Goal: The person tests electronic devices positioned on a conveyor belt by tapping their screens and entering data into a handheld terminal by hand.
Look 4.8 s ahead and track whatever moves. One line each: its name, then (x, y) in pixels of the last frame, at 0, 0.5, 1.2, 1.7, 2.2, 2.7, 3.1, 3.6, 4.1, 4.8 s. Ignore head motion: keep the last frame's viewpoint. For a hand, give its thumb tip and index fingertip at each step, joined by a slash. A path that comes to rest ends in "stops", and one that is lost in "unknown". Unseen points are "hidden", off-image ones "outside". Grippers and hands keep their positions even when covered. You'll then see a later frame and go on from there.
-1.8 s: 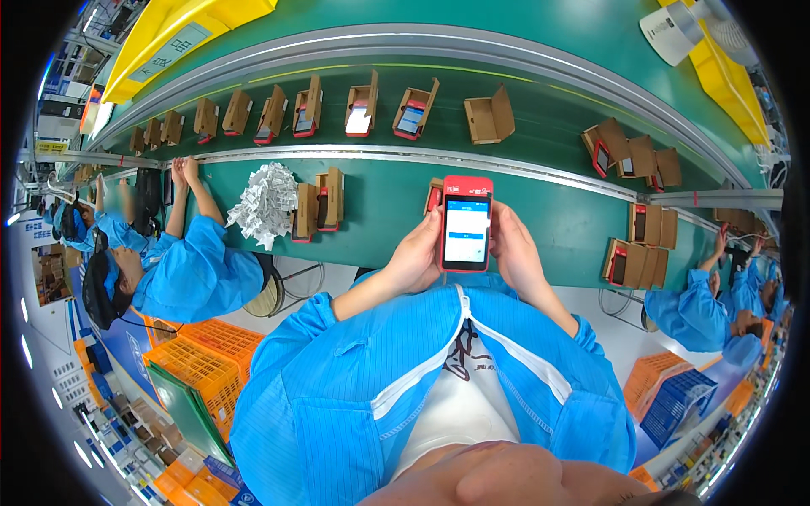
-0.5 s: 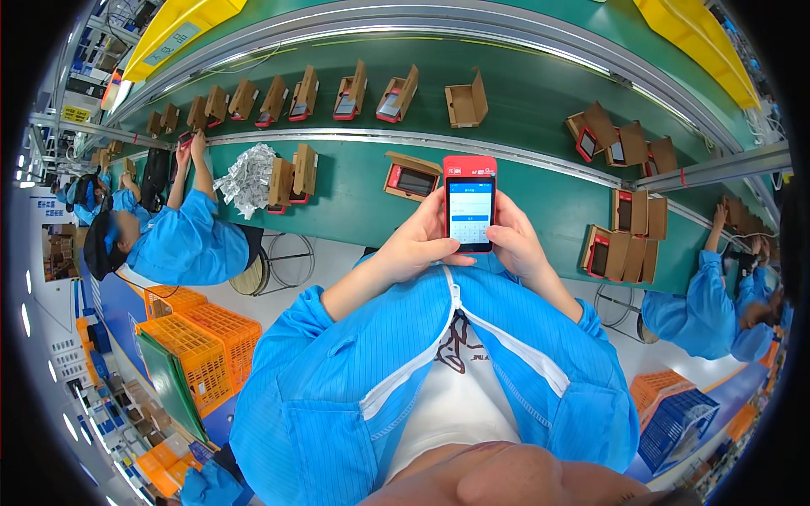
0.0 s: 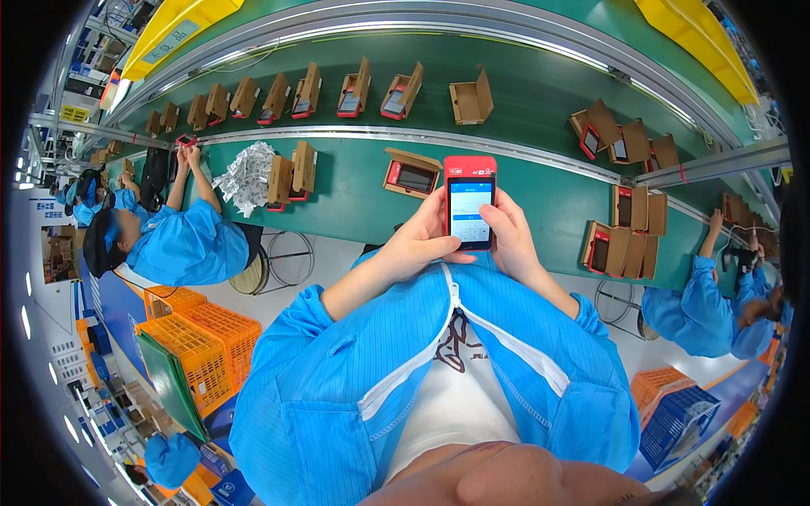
red handheld terminal: (470, 205) (382, 200) (220, 126) (253, 98) (450, 93) (471, 88) stops
red handheld terminal: (394, 102) (394, 102) (394, 102) (394, 102) (394, 102) (400, 91) (388, 96) (271, 130) (257, 161) (267, 158)
left hand: (467, 242)/(465, 183) (439, 241)/(442, 181) (369, 222)/(386, 164) (348, 181)/(368, 145) (351, 154)/(372, 149) (349, 147)/(367, 146) (331, 146)/(348, 141) (319, 153)/(352, 144) (321, 211)/(344, 160) (322, 212)/(346, 157)
right hand: (488, 206)/(475, 186) (465, 204)/(454, 185) (402, 179)/(394, 170) (407, 184)/(392, 190) (496, 131)/(486, 137) (428, 119)/(418, 129) (438, 125)/(430, 132) (372, 163)/(380, 149) (345, 186)/(357, 155) (342, 176)/(355, 156)

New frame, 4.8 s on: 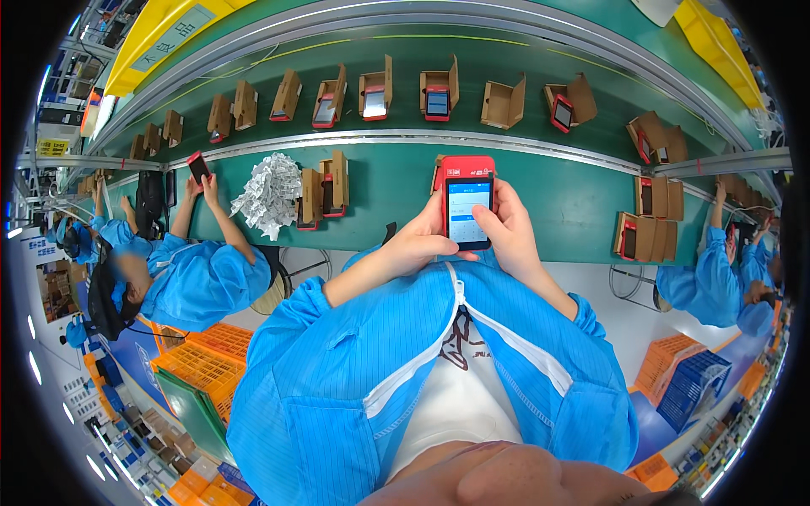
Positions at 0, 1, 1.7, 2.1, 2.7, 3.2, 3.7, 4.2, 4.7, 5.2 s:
red handheld terminal: (468, 205) (459, 185) (452, 148) (522, 112) (565, 110) stops
red handheld terminal: (437, 102) (437, 102) (437, 102) (437, 102) (464, 82) (417, 119) (440, 177) (448, 199) (457, 203) (459, 198)
left hand: (461, 247)/(468, 178) (455, 235)/(457, 168) (447, 187)/(454, 159) (443, 175)/(456, 167) (435, 160)/(448, 155) (421, 154)/(446, 146) (447, 234)/(457, 172) (448, 244)/(460, 182) (453, 246)/(462, 182) (455, 241)/(463, 180)
right hand: (483, 205)/(482, 178) (477, 201)/(474, 171) (494, 187)/(477, 200) (541, 130)/(528, 133) (487, 112)/(477, 117) (483, 178)/(470, 186) (483, 197)/(472, 174) (478, 208)/(472, 181) (476, 206)/(474, 182) unknown

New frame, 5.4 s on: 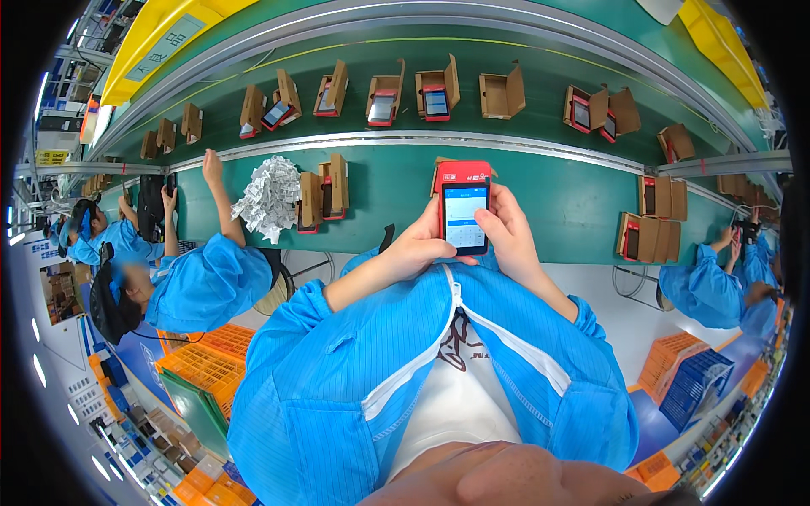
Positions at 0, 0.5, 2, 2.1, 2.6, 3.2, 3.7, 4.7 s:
red handheld terminal: (464, 210) (461, 205) (545, 91) stops
red handheld terminal: (435, 102) (435, 102) (462, 108) (464, 109) (442, 163) (462, 207) (472, 218) (471, 209)
open cardboard box with red terminal: (461, 177) (461, 177) (369, 181) (365, 174) (365, 181) stops
left hand: (460, 250)/(468, 186) (456, 249)/(464, 183) (383, 184)/(383, 175) (388, 193)/(394, 176) (422, 151)/(454, 148) (454, 250)/(464, 178) (464, 261)/(472, 188) (461, 250)/(469, 178)
right hand: (485, 209)/(480, 185) (481, 202)/(475, 183) (482, 116)/(470, 122) (483, 116)/(471, 118) (479, 183)/(464, 184) (491, 219)/(486, 170) (489, 217)/(485, 185) unknown

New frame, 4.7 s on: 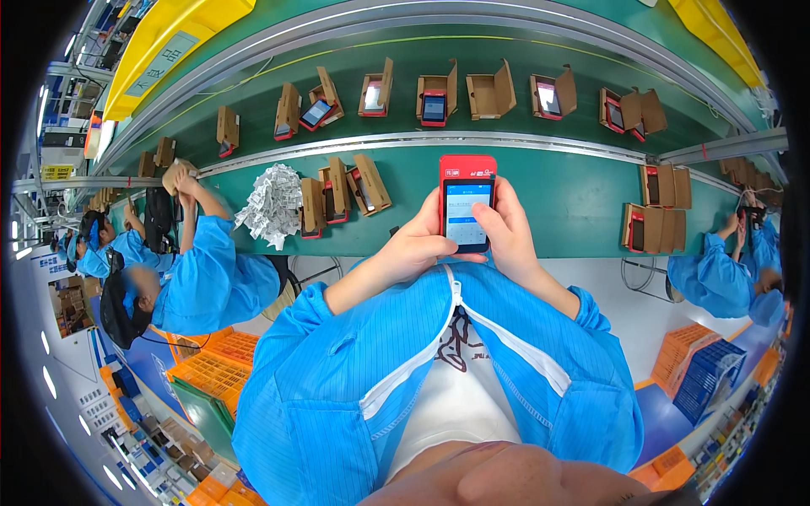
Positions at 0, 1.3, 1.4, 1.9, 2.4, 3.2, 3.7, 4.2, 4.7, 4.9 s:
red handheld terminal: (467, 206) (453, 169) (463, 158) (513, 100) (534, 100) stops
red handheld terminal: (433, 108) (433, 108) (433, 108) (433, 108) (456, 112) (449, 195) (455, 209) (457, 206) (455, 201) (452, 198)
left hand: (460, 248)/(465, 176) (446, 194)/(450, 156) (444, 183)/(450, 164) (431, 175)/(445, 172) (418, 170)/(428, 165) (441, 218)/(456, 173) (450, 248)/(462, 181) (452, 248)/(461, 178) (451, 244)/(460, 173) (449, 242)/(459, 171)

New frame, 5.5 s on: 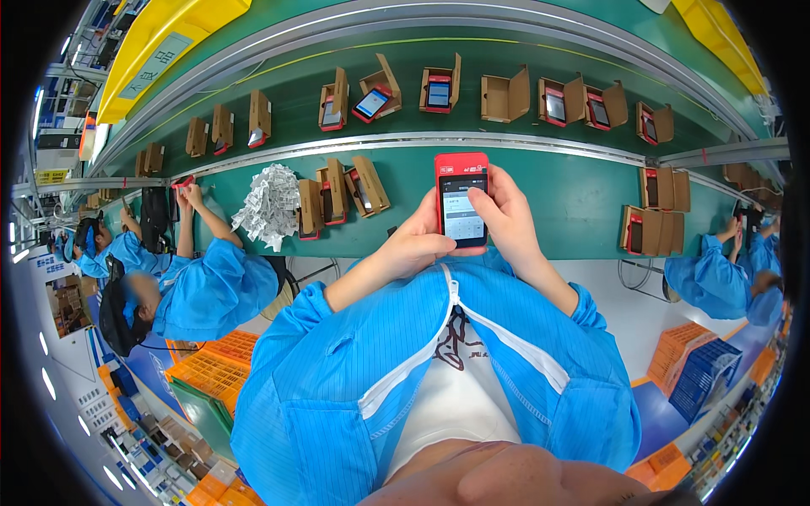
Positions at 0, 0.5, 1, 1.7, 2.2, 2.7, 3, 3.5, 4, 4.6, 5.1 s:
red handheld terminal: (462, 205) (461, 158) (520, 104) (544, 106) stops
red handheld terminal: (438, 94) (438, 94) (438, 94) (454, 88) (416, 153) (446, 210) (451, 224) (455, 221) (452, 210) (447, 196) (442, 151)
left hand: (458, 245)/(464, 177) (449, 192)/(451, 166) (434, 176)/(448, 172) (415, 175)/(427, 170) (403, 157)/(441, 149) (436, 209)/(457, 180) (451, 250)/(460, 187) unknown
right hand: (481, 189)/(478, 163) (501, 189)/(482, 202) (541, 125)/(529, 126) (480, 106)/(470, 113) (477, 186)/(463, 196) (483, 210)/(472, 180) (484, 221)/(474, 187) (480, 211)/(472, 196) (478, 205)/(470, 188) (477, 186)/(466, 186) (483, 181)/(465, 185)

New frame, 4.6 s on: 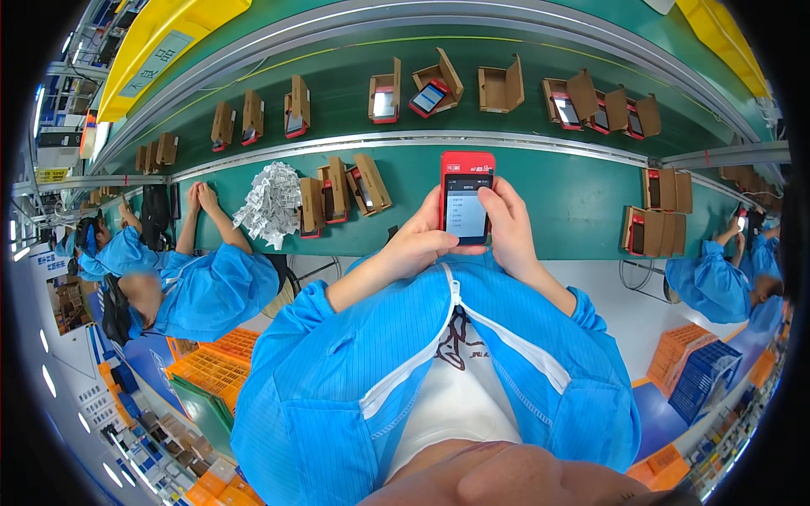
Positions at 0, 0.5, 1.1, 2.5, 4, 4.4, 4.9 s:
red handheld terminal: (467, 202) (458, 148) (519, 100) (530, 123) stops
red handheld terminal: (429, 97) (429, 97) (429, 97) (459, 212) (448, 249) (447, 246) (467, 227)
left hand: (462, 238)/(466, 178) (445, 174)/(442, 151) (283, 200)/(364, 235) (452, 255)/(465, 185) (438, 298)/(451, 220) (436, 291)/(451, 217) (467, 251)/(473, 201)
right hand: (491, 189)/(479, 188) (495, 183)/(475, 186) (527, 122)/(518, 126) (495, 210)/(484, 180) (458, 263)/(462, 217) (462, 242)/(458, 215) (512, 243)/(492, 251)

